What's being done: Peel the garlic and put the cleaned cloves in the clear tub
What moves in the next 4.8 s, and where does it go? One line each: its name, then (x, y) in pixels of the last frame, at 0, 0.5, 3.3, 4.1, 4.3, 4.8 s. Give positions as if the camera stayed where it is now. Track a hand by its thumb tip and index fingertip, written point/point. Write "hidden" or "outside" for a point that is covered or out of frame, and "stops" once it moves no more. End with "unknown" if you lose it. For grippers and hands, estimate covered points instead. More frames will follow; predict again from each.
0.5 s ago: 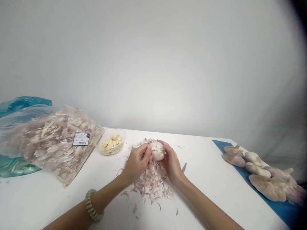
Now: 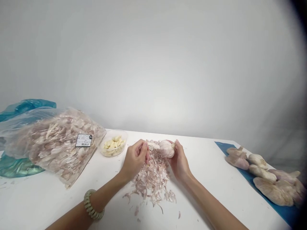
whole garlic bulb: (166, 149) (171, 148) (159, 170) (156, 164) stops
left hand: (148, 143)/(149, 152) (149, 146)/(148, 157) (162, 156)/(167, 156) (156, 151)/(158, 151) stops
right hand: (176, 139)/(168, 141) (179, 140)/(173, 143) (163, 150)/(154, 151) (158, 151)/(151, 153) (158, 151)/(150, 150) (158, 153)/(151, 148)

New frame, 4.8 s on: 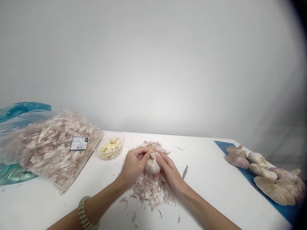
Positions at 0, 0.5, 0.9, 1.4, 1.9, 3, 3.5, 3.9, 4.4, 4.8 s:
whole garlic bulb: (153, 166) (153, 165) (154, 164) (155, 164) (156, 159) (154, 171) (153, 170) (153, 169) (151, 164) (151, 163)
left hand: (153, 152)/(156, 152) (152, 152)/(155, 154) (154, 153)/(158, 152) (155, 155)/(158, 156) (153, 155)/(155, 162) (156, 156)/(158, 161) (154, 157)/(156, 163) (153, 156)/(157, 162) (149, 151)/(151, 152) (148, 148)/(148, 148)

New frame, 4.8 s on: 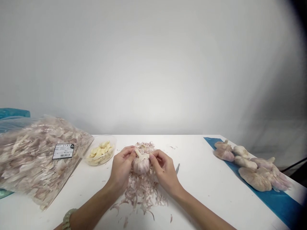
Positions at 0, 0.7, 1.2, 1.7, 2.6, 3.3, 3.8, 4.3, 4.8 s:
whole garlic bulb: (142, 165) (132, 155) (125, 146) (122, 144) (138, 160) (142, 157) (144, 160) stops
left hand: (138, 151)/(139, 150) (126, 147)/(127, 143) (116, 142)/(117, 137) (114, 138)/(114, 135) (135, 147)/(138, 147) (149, 151)/(148, 149) unknown
right hand: (150, 155)/(150, 162) (155, 154)/(153, 162) (155, 152)/(154, 160) (151, 154)/(151, 162) (140, 171)/(139, 181) (143, 165)/(145, 180) (143, 167)/(148, 183) (142, 170)/(150, 186) (141, 170)/(145, 189)

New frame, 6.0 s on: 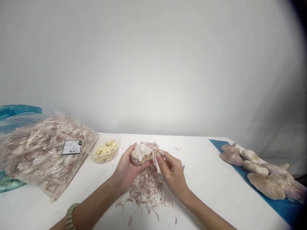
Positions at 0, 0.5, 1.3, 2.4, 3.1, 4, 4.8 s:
whole garlic bulb: (141, 154) (147, 157) (149, 163) (150, 167) (148, 168) (141, 173) (144, 162)
left hand: (139, 143)/(147, 145) (146, 147)/(149, 145) (148, 149)/(155, 149) (147, 156)/(151, 163) (145, 149)/(146, 160) (131, 140)/(132, 145) (126, 139)/(128, 144)
right hand: (158, 156)/(153, 163) (156, 154)/(156, 144) (148, 164)/(149, 148) (144, 169)/(145, 154) (143, 175)/(142, 156) (145, 184)/(144, 164) (146, 173)/(154, 157)

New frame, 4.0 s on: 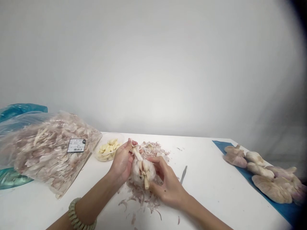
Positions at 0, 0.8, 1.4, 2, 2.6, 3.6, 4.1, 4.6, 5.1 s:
whole garlic bulb: (144, 172) (147, 162) (148, 166) (154, 157) (156, 159) (157, 160) (157, 160) (156, 157) (152, 155)
left hand: (134, 139)/(135, 144) (129, 138)/(131, 143) (138, 144)/(141, 154) (148, 146)/(149, 139) (151, 156)/(155, 149) (148, 157)/(155, 153) (146, 155)/(154, 152) (147, 149)/(152, 144) (147, 147)/(152, 147)
right hand: (148, 183)/(147, 163) (150, 172)/(157, 157) (148, 176)/(153, 161) (154, 165)/(159, 154) (157, 165)/(159, 152) (159, 165)/(159, 152) (158, 166)/(158, 152) (158, 165)/(159, 150) (156, 162)/(157, 147)

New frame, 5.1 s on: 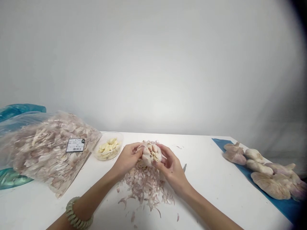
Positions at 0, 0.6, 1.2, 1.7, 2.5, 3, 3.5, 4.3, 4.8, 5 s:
whole garlic bulb: (151, 154) (151, 155) (156, 155) (157, 157) (158, 158) (157, 159) (159, 160) (159, 156) (156, 158) (157, 159)
left hand: (146, 146)/(151, 146) (146, 148)/(148, 145) (150, 154)/(147, 162) (151, 152)/(150, 163) (151, 152)/(152, 149) (151, 153)/(151, 148) (152, 154)/(153, 150) (142, 144)/(142, 139) (147, 144)/(150, 139) (155, 153)/(156, 141)
right hand: (155, 160)/(156, 145) (155, 155)/(152, 151) (155, 158)/(153, 149) (156, 156)/(152, 157) (158, 154)/(154, 159) (158, 156)/(155, 157) (158, 157)/(156, 162) (162, 149)/(156, 150) (151, 167)/(160, 141) (154, 171)/(159, 142)

